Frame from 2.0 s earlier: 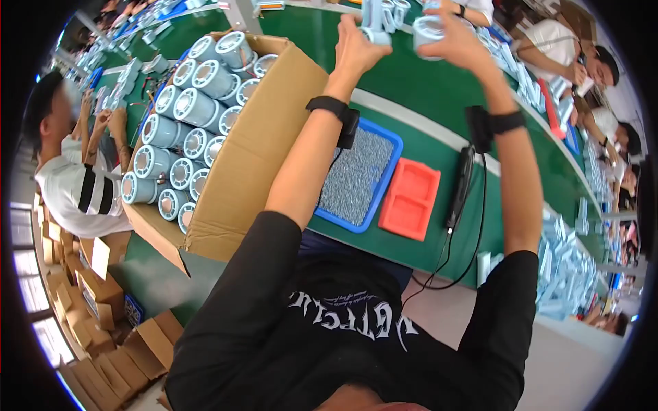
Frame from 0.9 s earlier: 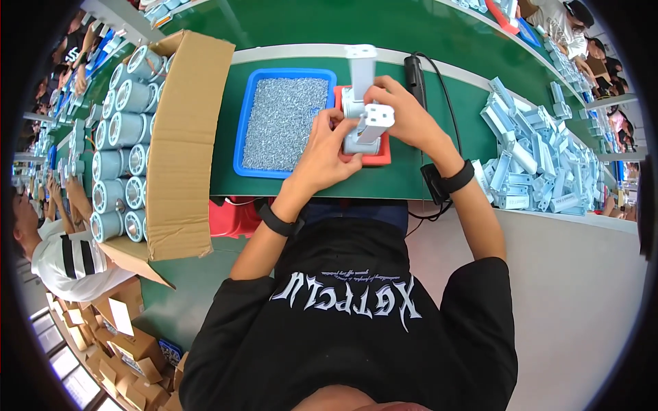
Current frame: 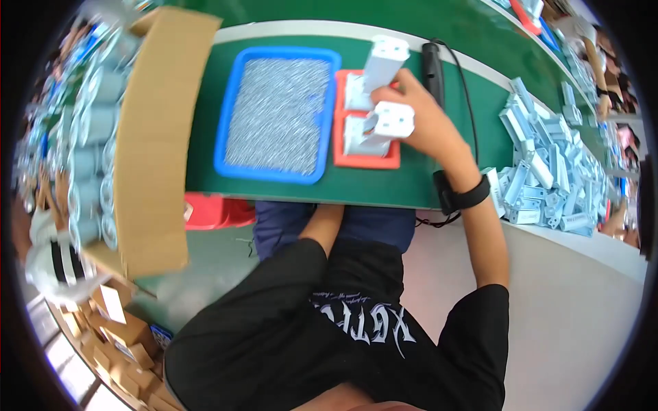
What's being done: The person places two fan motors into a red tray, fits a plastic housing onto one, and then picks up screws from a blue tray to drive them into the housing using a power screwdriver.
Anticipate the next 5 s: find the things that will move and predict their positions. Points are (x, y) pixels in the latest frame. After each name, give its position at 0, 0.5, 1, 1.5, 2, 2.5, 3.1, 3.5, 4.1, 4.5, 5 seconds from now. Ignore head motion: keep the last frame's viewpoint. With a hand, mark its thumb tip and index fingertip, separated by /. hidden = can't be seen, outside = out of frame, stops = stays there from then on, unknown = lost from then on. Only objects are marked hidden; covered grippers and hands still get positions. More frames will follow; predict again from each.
light blue fan motor with handle housing: (372, 76) (360, 107) (368, 86) stops
black power screwdriver: (433, 80) (433, 80) (433, 80) (433, 80) (433, 80) (433, 80) (433, 80) (515, 85) (640, 195) (604, 141) hidden
left hand: (366, 160)/(371, 150) (401, 139)/(407, 136) (358, 247)/(369, 230) (91, 127)/(148, 81) (267, 97)/(281, 96) (338, 138)/(344, 116) (291, 164)/(296, 145) (281, 149)/(284, 143) (356, 157)/(359, 148) (370, 152)/(372, 142) (364, 155)/(366, 153)
right hand: (380, 114)/(374, 100) (370, 137)/(366, 123) (474, 196)/(471, 177) (268, 272)/(260, 194) (315, 233)/(316, 178) (498, 191)/(513, 180) (471, 121)/(485, 112) (519, 93)/(496, 63) unknown

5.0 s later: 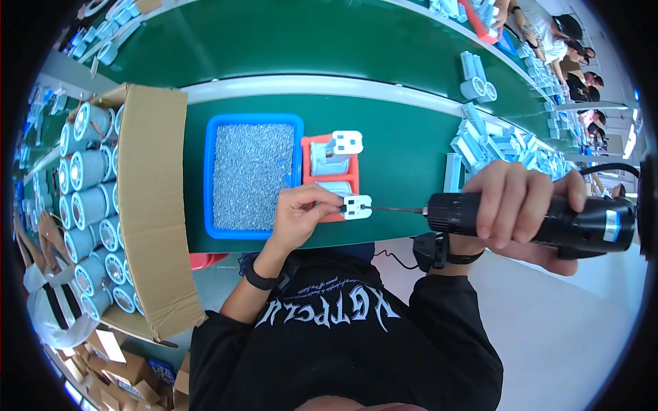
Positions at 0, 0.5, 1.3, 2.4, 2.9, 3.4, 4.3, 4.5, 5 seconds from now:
black power screwdriver: (529, 219) (497, 252) (447, 238) (498, 220) (455, 236) (444, 231) (505, 217) (504, 219) (496, 223)
left hand: (334, 207)/(336, 206) (290, 203)/(293, 196) (326, 199)/(330, 194) (335, 208)/(336, 200) (284, 212)/(285, 205) (302, 204)/(297, 203) (327, 201)/(330, 194) (329, 202)/(331, 195) (336, 207)/(337, 202)
right hand: (565, 280)/(589, 198) (528, 324)/(548, 237) (502, 331)/(495, 248) (560, 284)/(567, 219) (519, 328)/(505, 265) (515, 320)/(495, 249) (568, 292)/(569, 231) (569, 285)/(570, 223) (561, 287)/(557, 226)

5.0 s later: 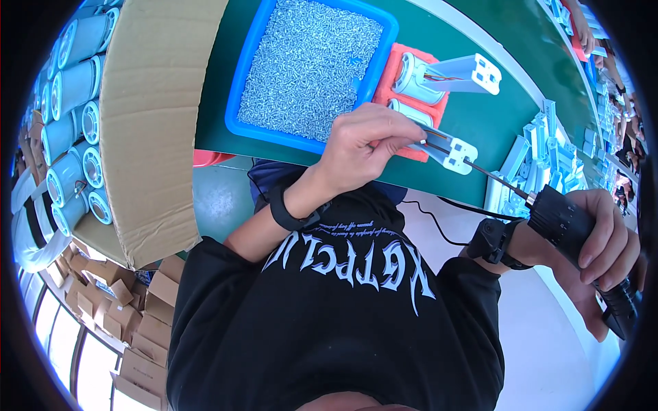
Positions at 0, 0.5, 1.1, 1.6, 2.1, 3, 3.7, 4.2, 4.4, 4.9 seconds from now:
black power screwdriver: (586, 255) (566, 256) (563, 265) (587, 293) (598, 268) (613, 219) (600, 195) (599, 189) (601, 192) (601, 171)
left hand: (411, 140)/(418, 134) (336, 110)/(342, 99) (374, 110)/(384, 105) (402, 123)/(414, 118) (413, 86)/(426, 79) (432, 92)/(446, 89) (346, 91)/(343, 88) (362, 75)/(362, 69) (400, 88)/(404, 79) (417, 86)/(427, 76)
right hand: (593, 341)/(621, 291) (569, 350)/(612, 312) (558, 360)/(600, 323) (583, 361)/(604, 342) unknown

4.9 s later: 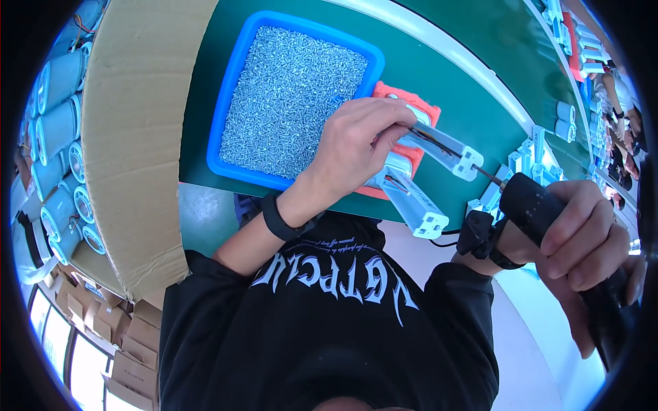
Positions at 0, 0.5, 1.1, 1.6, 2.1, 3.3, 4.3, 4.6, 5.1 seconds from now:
black power screwdriver: (571, 252) (591, 260) (590, 270) (588, 271) (586, 276) (571, 262) (597, 256) (586, 268) (587, 252)
left hand: (400, 127)/(411, 119) (402, 133)/(414, 125) (405, 142)/(420, 139) (400, 143)/(414, 136) (405, 147)/(418, 140) (360, 116)/(368, 106) (406, 125)/(416, 117) (417, 132)/(430, 125) (402, 123)/(421, 122)
right hand: (553, 357)/(623, 304) (591, 345)/(626, 298) unknown

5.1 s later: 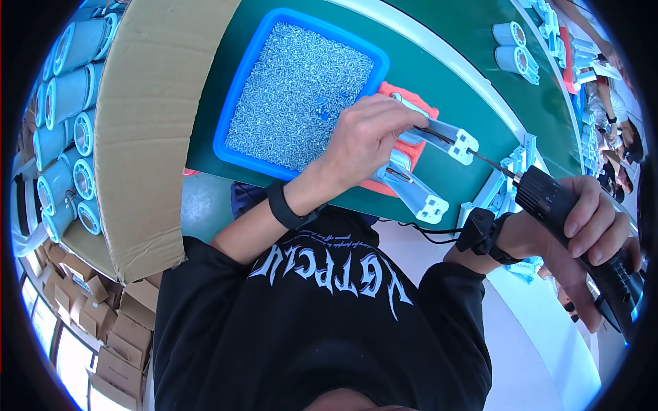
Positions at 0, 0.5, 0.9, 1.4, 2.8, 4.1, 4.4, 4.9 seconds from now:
light blue fan motor with handle housing: (433, 130) (427, 137) (427, 139) (423, 140) outside hidden hidden hidden
black power screwdriver: (578, 238) (563, 239) (560, 243) (558, 237) (425, 128) (479, 81) (459, 113) (478, 118)
left hand: (402, 122)/(420, 122) (395, 136)/(416, 114) (395, 142)/(417, 114) (391, 140)/(415, 115) unknown
right hand: (575, 341)/(621, 272) (561, 351)/(619, 279) (559, 354)/(614, 294) (563, 324)/(616, 274) (407, 126)/(420, 119) (446, 119)/(465, 116) (462, 108)/(484, 97) (264, 310)/(222, 283)

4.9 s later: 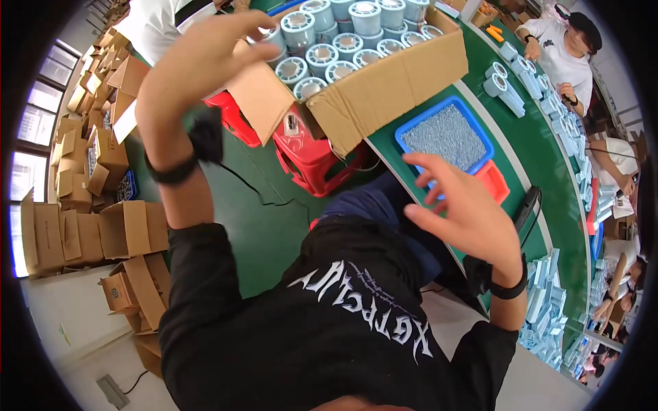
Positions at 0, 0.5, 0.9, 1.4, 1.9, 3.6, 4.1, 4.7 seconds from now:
light blue cylindrical fan motor: (268, 42) (274, 32) (259, 47) (481, 214) (473, 207) (493, 196) stops
light blue cylindrical fan motor: (298, 30) (304, 33) (415, 17) (501, 182) (494, 187) stops
left hand: (285, 57)/(286, 29) (267, 44)/(270, 12) (220, 75)/(220, 43) (468, 222)/(498, 211) (461, 215)/(481, 201) (484, 202)/(491, 202) (484, 205)/(493, 206) (475, 203)/(487, 208)
right hand: (423, 197)/(419, 153) (307, 38)/(288, 14) (409, 28)/outside (499, 194)/(511, 174) (489, 203)/(499, 184) (520, 235)/(537, 230) (524, 227)/(547, 219) (513, 223)/(539, 212)

